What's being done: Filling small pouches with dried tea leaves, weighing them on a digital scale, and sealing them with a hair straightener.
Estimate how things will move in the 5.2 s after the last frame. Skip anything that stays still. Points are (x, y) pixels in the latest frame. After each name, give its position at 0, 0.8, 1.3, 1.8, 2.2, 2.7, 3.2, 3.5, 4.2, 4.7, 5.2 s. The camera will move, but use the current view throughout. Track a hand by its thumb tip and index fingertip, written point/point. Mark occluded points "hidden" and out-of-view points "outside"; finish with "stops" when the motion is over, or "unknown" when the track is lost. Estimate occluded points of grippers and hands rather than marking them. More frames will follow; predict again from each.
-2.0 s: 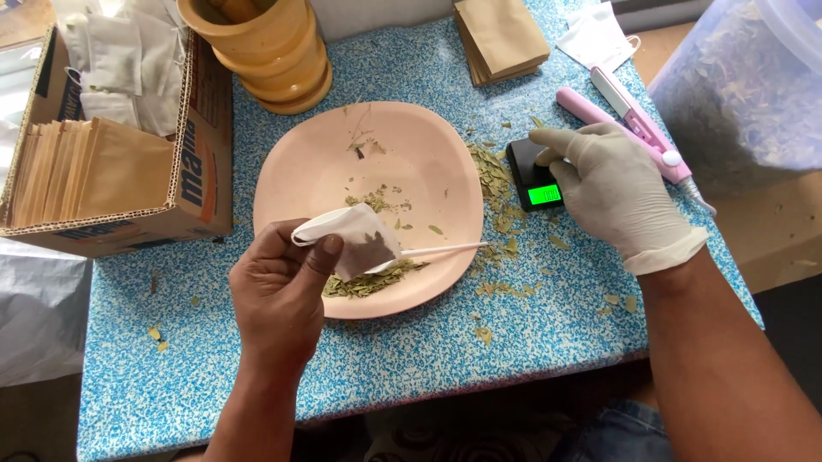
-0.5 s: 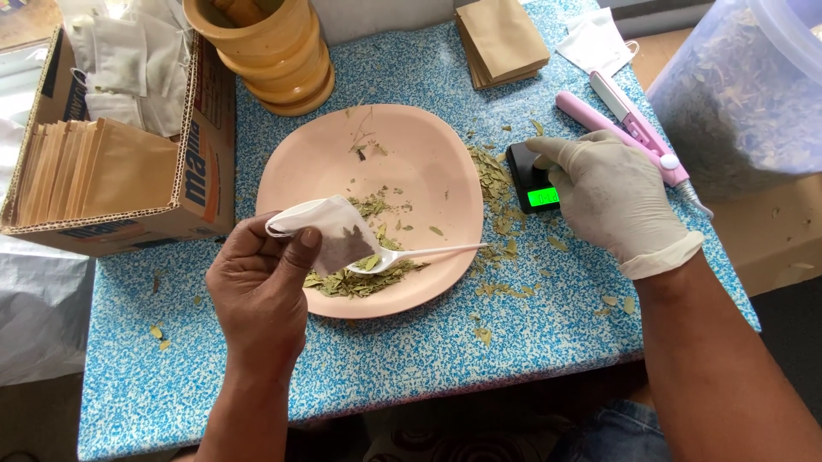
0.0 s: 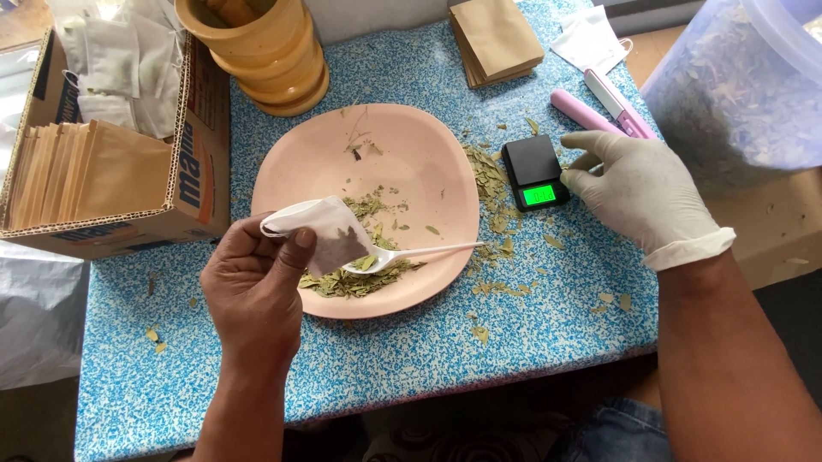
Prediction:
white tea pouch with leaves: (325, 234) (329, 236) (342, 238) (369, 244) (378, 244) (467, 153) (536, 134) (536, 139) (534, 152) stops
left hand: (308, 236)/(291, 214) (311, 237)/(295, 216) (326, 240)/(312, 218) (354, 246)/(343, 225) (366, 249)/(354, 227) (330, 239)/(330, 217) (334, 242)/(331, 218) stops
right hand: (566, 176)/(562, 140) (560, 182)/(560, 147) (525, 162)/(528, 129) (395, 253)/(387, 221) (398, 255)/(393, 231) (487, 176)/(482, 156) (548, 146)/(547, 132) (552, 160)/(550, 138) (564, 150)/(563, 137) (579, 135)/(570, 137) (581, 134)/(571, 136)

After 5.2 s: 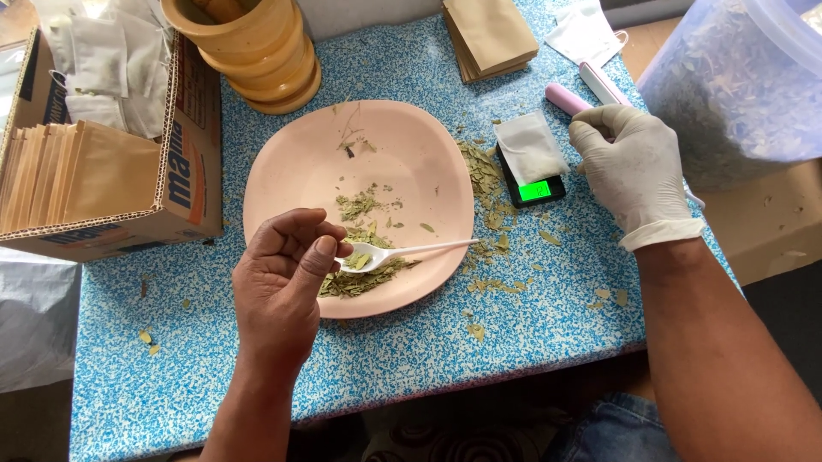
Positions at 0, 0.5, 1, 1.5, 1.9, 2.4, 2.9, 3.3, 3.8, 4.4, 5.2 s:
white tea pouch with leaves: (529, 148) (529, 148) (529, 148) (529, 148) (529, 148) (529, 148) (527, 150) (530, 149) (512, 142) (339, 255) (259, 234)
left hand: (327, 243)/(325, 217) (328, 243)/(326, 217) (328, 242)/(326, 219) (317, 241)/(316, 218) (312, 238)/(309, 216) (295, 239)/(290, 218) (289, 239)/(285, 220) (288, 239)/(285, 219) (292, 239)/(285, 216) (317, 251)/(317, 235) (232, 235)/(229, 218)
right hand: (576, 128)/(566, 129) (573, 126)/(567, 126) (577, 127)/(566, 130) (659, 73)/(658, 62) (663, 81)/(658, 72) (570, 131)/(563, 132) (548, 146)/(555, 134) (556, 153)/(555, 132) (537, 139)/(534, 123) (367, 255)/(361, 237) (402, 255)/(401, 239)

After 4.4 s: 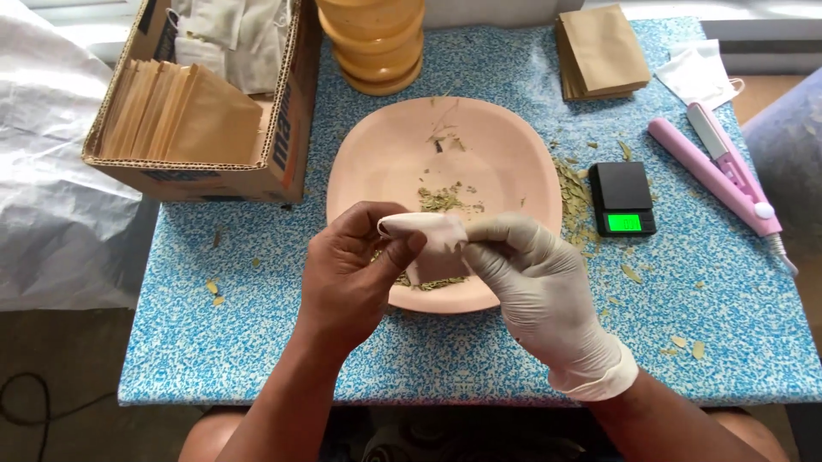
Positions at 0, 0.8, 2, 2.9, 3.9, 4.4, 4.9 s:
white tea pouch with leaves: (430, 246) (364, 210) (374, 209) (400, 194) (380, 187) (407, 194) (433, 199)
white plastic spoon: (469, 252) (467, 251) (495, 195) (490, 176) (479, 199) (506, 174) (478, 187)
left hand: (419, 239)/(416, 222) (349, 207)/(344, 189) (360, 197)/(364, 187) (394, 170)/(393, 172) (372, 161)/(373, 168) (399, 170)/(394, 181) (425, 174)/(416, 184)
right hand: (463, 252)/(460, 234) (479, 258)/(482, 243) (505, 206)/(512, 192) (512, 184)/(503, 171) (499, 208)/(495, 191) (527, 178)/(523, 170) (495, 192)/(491, 186)

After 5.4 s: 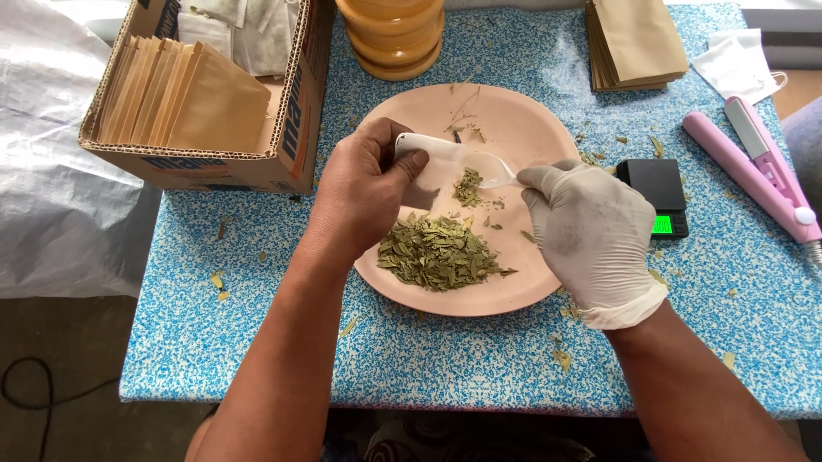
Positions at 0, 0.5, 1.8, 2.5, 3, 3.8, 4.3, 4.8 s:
white tea pouch with leaves: (426, 171) (422, 163) (419, 166) (417, 170) (417, 172) (461, 206) (431, 185) (437, 186)
left hand: (422, 156)/(421, 153) (419, 151)/(415, 147) (415, 155)/(407, 131) (410, 149)/(410, 129) (413, 151)/(410, 132) (450, 181)/(448, 177) (419, 159)/(420, 155) (426, 163)/(429, 160)
right hand: (527, 186)/(524, 172) (526, 187)/(522, 174) (527, 197)/(524, 183) (533, 198)/(522, 183) (531, 197)/(519, 188) (523, 197)/(515, 194) stops

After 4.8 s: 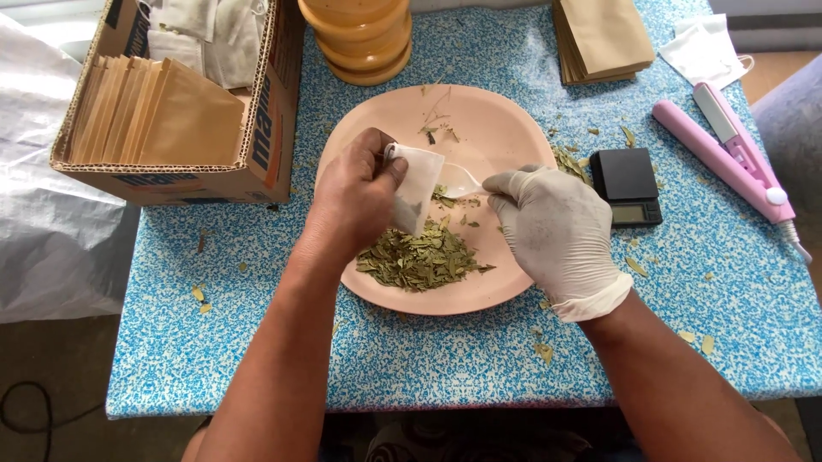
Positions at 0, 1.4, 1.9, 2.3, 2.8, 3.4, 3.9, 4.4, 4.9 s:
white tea pouch with leaves: (412, 187) (417, 199) (423, 204) (433, 198) (426, 177) (390, 175) (401, 169) (446, 174) (445, 181)
white plastic spoon: (474, 186) (485, 170) (483, 173) (479, 169) (479, 147) (494, 172) (477, 184) hidden hidden
left hand: (400, 165)/(403, 162) (406, 171)/(417, 178) (419, 173)/(426, 178) (420, 169)/(427, 159) (411, 156)/(423, 143) (396, 152)/(385, 158) (382, 144)/(386, 143) (410, 158)/(404, 145) (415, 174)/(407, 173)
right hand: (497, 197)/(488, 192) (501, 189)/(505, 165) (500, 188)/(500, 163) (504, 174)/(495, 156) (504, 159)/(509, 141) (509, 181)/(510, 171) (468, 194)/(467, 172) (461, 199)/(457, 184) (464, 199)/(459, 180)

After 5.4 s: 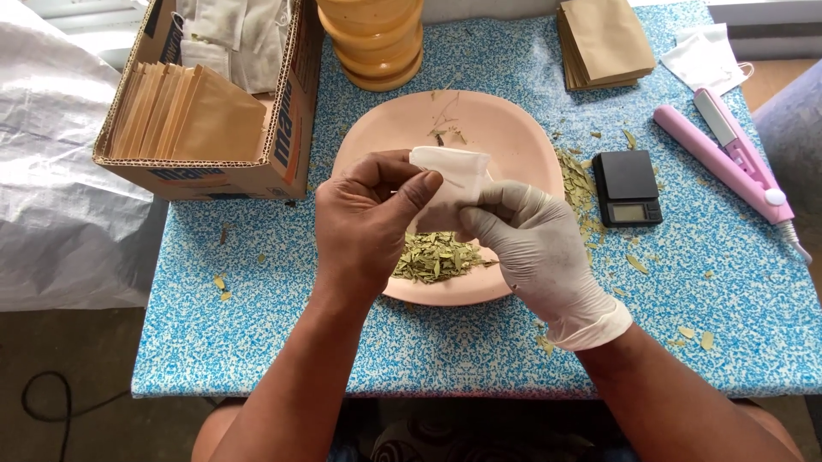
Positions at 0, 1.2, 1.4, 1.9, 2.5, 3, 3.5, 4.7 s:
white tea pouch with leaves: (448, 187) (408, 187) (409, 186) (411, 191) (473, 216) (466, 208) (542, 152) (636, 156)
left hand: (435, 181)/(426, 173) (410, 180)/(382, 140) (411, 180)/(383, 140) (412, 185)/(385, 142) (471, 214)/(446, 175) (479, 224)/(442, 164) (416, 187)/(408, 146) (406, 182)/(400, 149)
right hand: (459, 217)/(457, 203) (663, 184)/(653, 166) (669, 194)/(656, 169) (660, 203)/(642, 185) (493, 244)/(482, 207) (485, 246)/(485, 216) (555, 192)/(560, 170) (653, 184)/(663, 158)

